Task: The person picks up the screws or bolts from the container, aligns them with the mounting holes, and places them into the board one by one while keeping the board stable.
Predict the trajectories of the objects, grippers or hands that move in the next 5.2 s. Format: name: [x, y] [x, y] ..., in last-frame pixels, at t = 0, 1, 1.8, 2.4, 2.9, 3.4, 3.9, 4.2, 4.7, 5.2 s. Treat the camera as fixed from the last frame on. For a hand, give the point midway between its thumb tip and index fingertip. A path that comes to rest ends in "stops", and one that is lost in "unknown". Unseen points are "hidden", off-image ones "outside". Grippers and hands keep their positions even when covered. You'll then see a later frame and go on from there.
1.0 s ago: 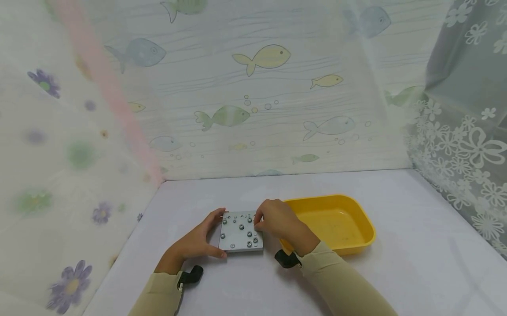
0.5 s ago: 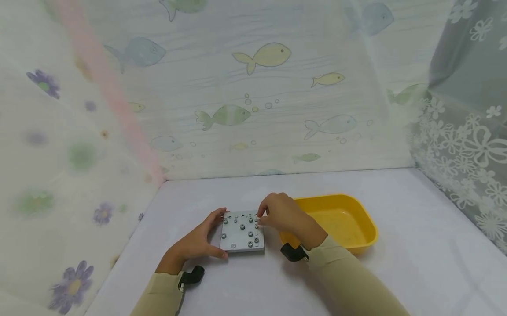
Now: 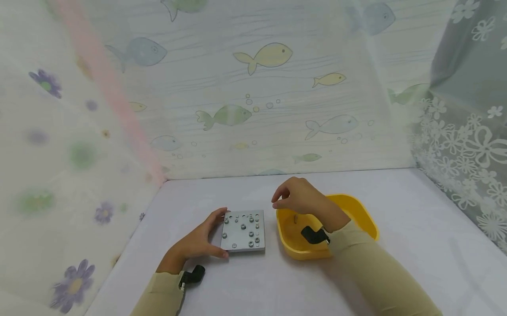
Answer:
small silver screw: [295, 219] [296, 219] [293, 224] [291, 211] [274, 201] [256, 194] [251, 205] [256, 211] [256, 215] [257, 215]
right hand: [271, 206] [296, 218] [295, 224] [291, 211] [275, 201] [256, 194] [250, 203] [253, 209] [254, 212] [254, 213]

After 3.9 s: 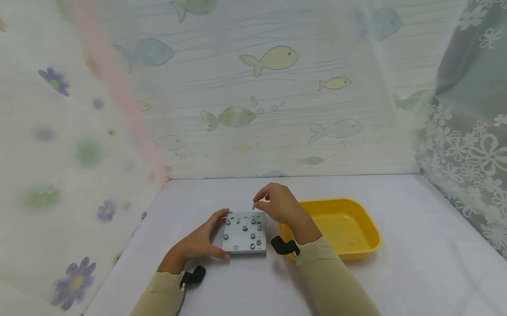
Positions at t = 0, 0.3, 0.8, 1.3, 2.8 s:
small silver screw: [253, 206] [258, 213] [259, 216] [259, 217] hidden
right hand: [252, 204] [255, 210] [256, 213] stops

